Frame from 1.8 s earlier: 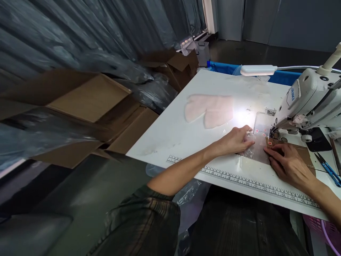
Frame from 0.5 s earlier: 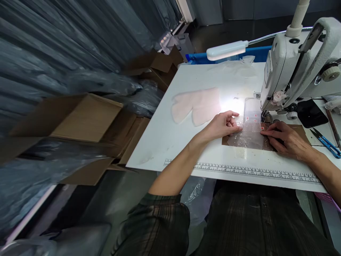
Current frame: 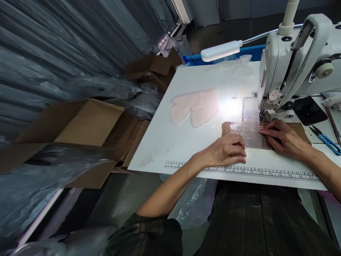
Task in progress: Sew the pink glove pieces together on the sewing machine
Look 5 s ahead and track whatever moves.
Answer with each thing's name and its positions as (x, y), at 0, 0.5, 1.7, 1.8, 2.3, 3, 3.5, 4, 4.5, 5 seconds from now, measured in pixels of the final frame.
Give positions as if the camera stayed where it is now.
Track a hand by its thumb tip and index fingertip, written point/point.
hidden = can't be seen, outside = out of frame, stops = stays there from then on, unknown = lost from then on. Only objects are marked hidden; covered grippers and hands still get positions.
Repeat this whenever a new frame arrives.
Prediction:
left hand: (247, 160)/(244, 156) (250, 158)/(246, 158) (247, 158)/(251, 159) (248, 157)/(250, 158) (249, 145)/(252, 141) (255, 123)/(258, 116) (257, 127)/(259, 117) stops
right hand: (267, 136)/(257, 133) (267, 136)/(257, 132) (270, 135)/(259, 133) (270, 139)/(258, 137) (268, 143)/(257, 143) (265, 133)/(258, 128) (265, 134)/(257, 130) stops

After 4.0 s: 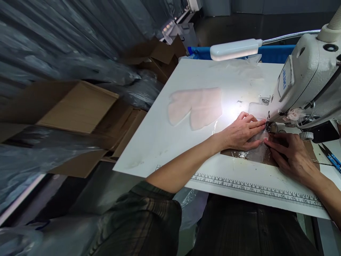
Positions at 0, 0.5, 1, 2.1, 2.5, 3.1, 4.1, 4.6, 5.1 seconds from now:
sheer translucent fabric piece: (254, 146) (254, 146) (255, 146) (251, 141) (251, 139) (255, 144) stops
left hand: (262, 140)/(267, 129) (263, 139)/(267, 129) (263, 140)/(266, 130) (260, 125)/(266, 119) (258, 114)/(260, 120) (260, 137)/(262, 132) (260, 140)/(267, 131) (261, 140)/(267, 130) (260, 144)/(262, 141)

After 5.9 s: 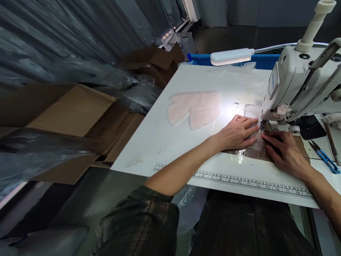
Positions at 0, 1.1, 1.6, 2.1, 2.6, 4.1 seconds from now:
sheer translucent fabric piece: (251, 137) (250, 134) (250, 132) (250, 131) (250, 131) (249, 119)
left hand: (256, 138)/(259, 129) (257, 142)/(255, 144) (256, 137)/(257, 138) (256, 143)/(257, 145) (255, 147)/(255, 148) (253, 150)/(256, 140)
right hand: (267, 145)/(260, 135) (265, 146)/(261, 140) (265, 146)/(256, 142) (264, 154)/(254, 151) (268, 143)/(259, 135) (266, 141)/(259, 133)

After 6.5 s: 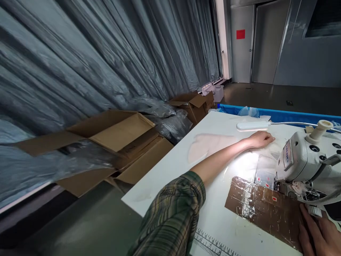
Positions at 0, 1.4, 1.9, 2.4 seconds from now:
sheer translucent fabric piece: (265, 151) (263, 130) hidden hidden
pile of sheer white fabric pieces: (255, 125) (256, 116) (252, 116) (248, 115)
left hand: (275, 137)/(269, 143) (274, 128)/(268, 122) unknown

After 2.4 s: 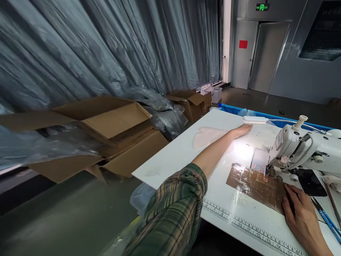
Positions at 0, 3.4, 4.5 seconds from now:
sheer translucent fabric piece: hidden (266, 239) (267, 190)
left hand: (253, 127)/(251, 129) (271, 222)/(275, 218) (258, 160)/(252, 162)

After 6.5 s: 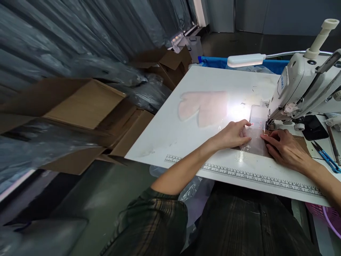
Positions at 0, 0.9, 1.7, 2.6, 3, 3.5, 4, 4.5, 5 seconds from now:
left hand: (252, 140)/(254, 129) (254, 160)/(253, 163) (255, 159)/(252, 161) (256, 160)/(255, 160) (259, 146)/(258, 143) (263, 137)/(262, 129) (262, 136)/(265, 127) stops
right hand: (268, 144)/(260, 136) (269, 144)/(260, 138) (272, 143)/(262, 138) (273, 148)/(262, 145) (271, 150)/(260, 148) (271, 146)/(263, 142) stops

